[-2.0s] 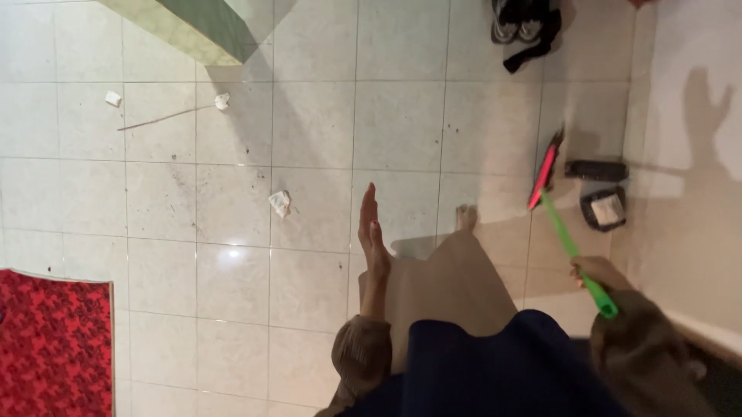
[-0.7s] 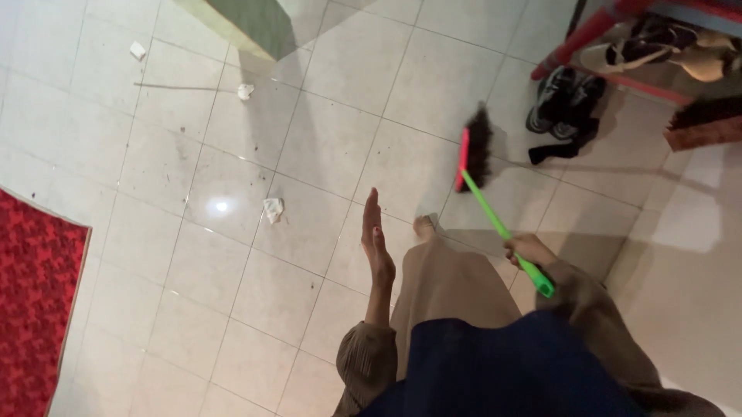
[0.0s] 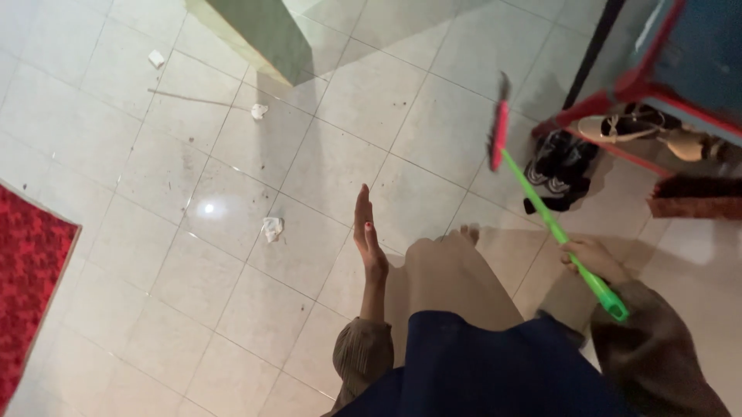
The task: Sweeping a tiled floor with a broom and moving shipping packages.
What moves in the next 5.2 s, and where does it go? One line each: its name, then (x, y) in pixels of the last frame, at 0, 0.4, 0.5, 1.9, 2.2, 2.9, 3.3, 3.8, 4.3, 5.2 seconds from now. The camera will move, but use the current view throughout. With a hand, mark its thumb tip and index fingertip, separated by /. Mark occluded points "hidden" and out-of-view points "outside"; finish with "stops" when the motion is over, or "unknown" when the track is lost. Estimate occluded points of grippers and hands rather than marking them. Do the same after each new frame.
broom with green handle and pink head: (541, 210) (525, 179) (500, 153) (449, 244) (458, 281) (424, 220) (445, 191) (437, 290) (422, 192) (437, 336)
left hand: (367, 222)/(361, 188) (368, 212)/(354, 187) (372, 211)/(356, 188) (380, 310)/(352, 282) (390, 352)/(361, 324) (395, 369)/(366, 341) (399, 373)/(366, 345) (420, 402)/(386, 379) outside outside
right hand: (563, 245)/(560, 250) (545, 196)/(551, 200) (525, 174)/(533, 176) (506, 231)/(500, 232) (506, 267)/(508, 265) (526, 228)/(512, 221) (508, 179)/(503, 181) (473, 269)/(478, 266) (466, 186)/(472, 182) (466, 311)/(470, 310)

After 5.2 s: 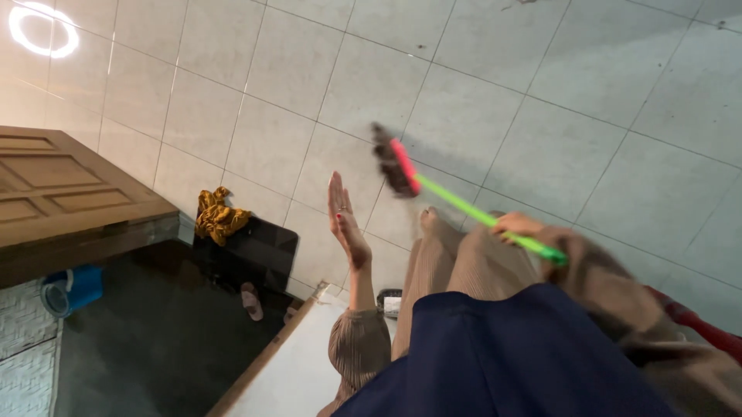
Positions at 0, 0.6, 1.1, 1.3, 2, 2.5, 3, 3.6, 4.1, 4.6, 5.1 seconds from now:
broom with green handle and pink head: (457, 202) (514, 148) (361, 152) (384, 141) (470, 57) (372, 55) outside (498, 38) (488, 91) (604, 45) outside
left hand: (338, 215)/(329, 179) (309, 196)/(308, 160) (281, 202)/(278, 174) (272, 190)/(270, 164) (295, 87)/(296, 61) (265, 38)/(270, 21) outside outside outside outside outside
right hand: (492, 230)/(492, 233) (535, 198)/(535, 199) (395, 179)/(395, 183) (412, 163)/(415, 169) (494, 98)/(494, 102) (401, 82)/(402, 88) (515, 19)/(513, 16) (519, 79)/(521, 84) (523, 121)/(527, 128) (624, 79)/(624, 88) (658, 39)/(657, 50)

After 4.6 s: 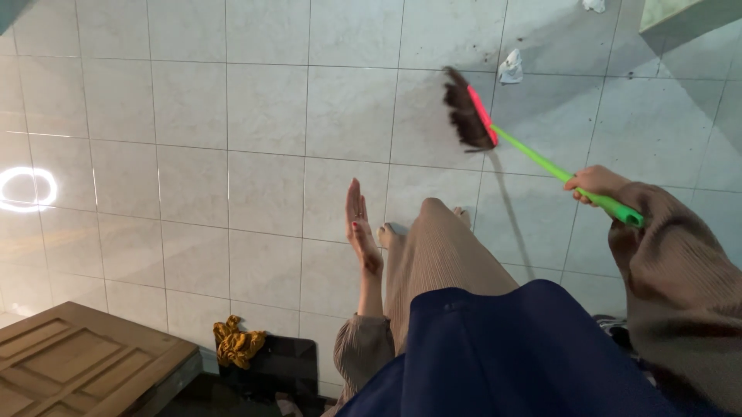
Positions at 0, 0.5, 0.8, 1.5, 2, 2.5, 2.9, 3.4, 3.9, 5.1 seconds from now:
broom with green handle and pink head: (536, 158) (566, 119) (498, 146) (361, 148) (467, 61) (383, 56) (413, 70) outside outside outside
larger crumpled white tissue: (510, 67) (576, 13) (570, 15) stops
left hand: (352, 221)/(350, 183) (384, 216)/(377, 176) (326, 225)/(316, 187) (284, 178)/(277, 153) (253, 137)/(254, 112) (257, 77)/(259, 50) (291, 15)/outside outside outside outside
right hand: (562, 186)/(565, 192) (579, 159)/(581, 165) (529, 179)/(527, 182) (391, 165)/(394, 170) (491, 98)/(492, 103) (420, 90)/(421, 94) (441, 94)/(445, 99) (569, 19)/(570, 27) outside outside

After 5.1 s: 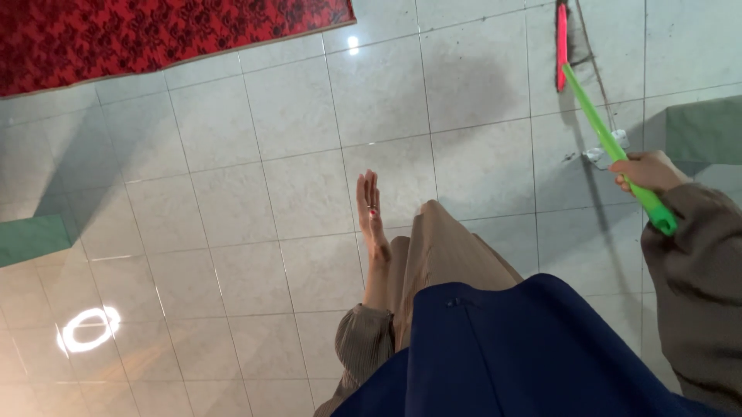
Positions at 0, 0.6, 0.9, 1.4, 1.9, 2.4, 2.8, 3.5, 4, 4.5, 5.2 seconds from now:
broom with green handle and pink head: (596, 122) (406, 144) (394, 142) (559, 71) (506, 10) (304, 70) (409, 51) outside outside outside outside
left hand: (370, 210)/(359, 174) (331, 207)/(317, 174) (330, 194)/(317, 166) (316, 143)/(303, 115) (292, 109)/(280, 85) (196, 75)/(194, 60) (160, 32)/(168, 20) outside outside outside outside
right hand: (610, 169)/(612, 171) (444, 162)/(443, 167) (421, 150)/(426, 155) (584, 92)/(594, 98) (546, 52)/(540, 57) (339, 79)/(347, 80) (439, 60)/(441, 64) outside/(467, 7) outside/(359, 0) outside outside

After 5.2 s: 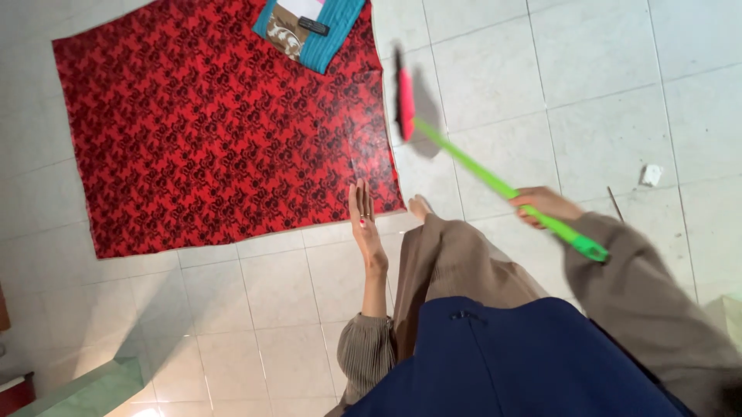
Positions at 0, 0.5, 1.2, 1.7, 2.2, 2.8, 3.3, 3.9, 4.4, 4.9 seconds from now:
broom with green handle and pink head: (483, 175) (457, 157) (585, 94) (430, 81) (523, 49) outside (468, 2) outside outside outside
left hand: (361, 222)/(351, 183) (330, 165)/(325, 140) (322, 115)/(321, 96) (309, 75)/(304, 59) (329, 20)/(324, 18) outside outside outside outside outside
right hand: (511, 203)/(511, 207) (475, 170)/(477, 175) (592, 132)/(594, 140) (456, 100)/(458, 105) (537, 65)/(541, 73) outside (489, 11)/(497, 17) outside outside outside

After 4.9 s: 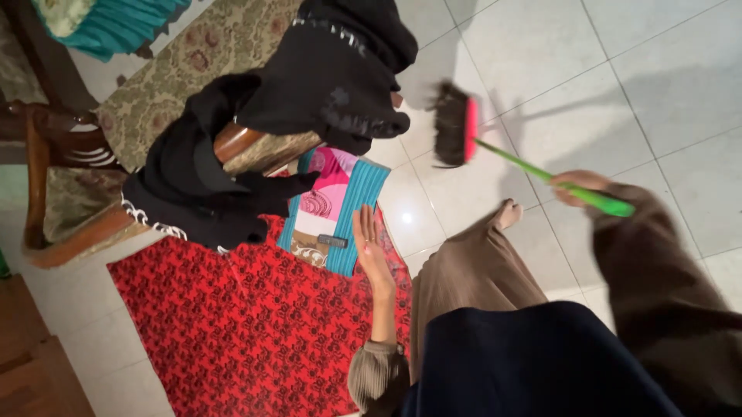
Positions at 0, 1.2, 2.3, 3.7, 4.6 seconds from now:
broom with green handle and pink head: (527, 168) (563, 154) outside outside (695, 81)
left hand: (365, 237)/(355, 210) (477, 121)/(463, 89) (717, 14)/outside outside (637, 20)/outside
right hand: (554, 180)/(552, 187) (594, 183)/(587, 186) outside (717, 169)/(710, 172) (714, 101)/(703, 104)

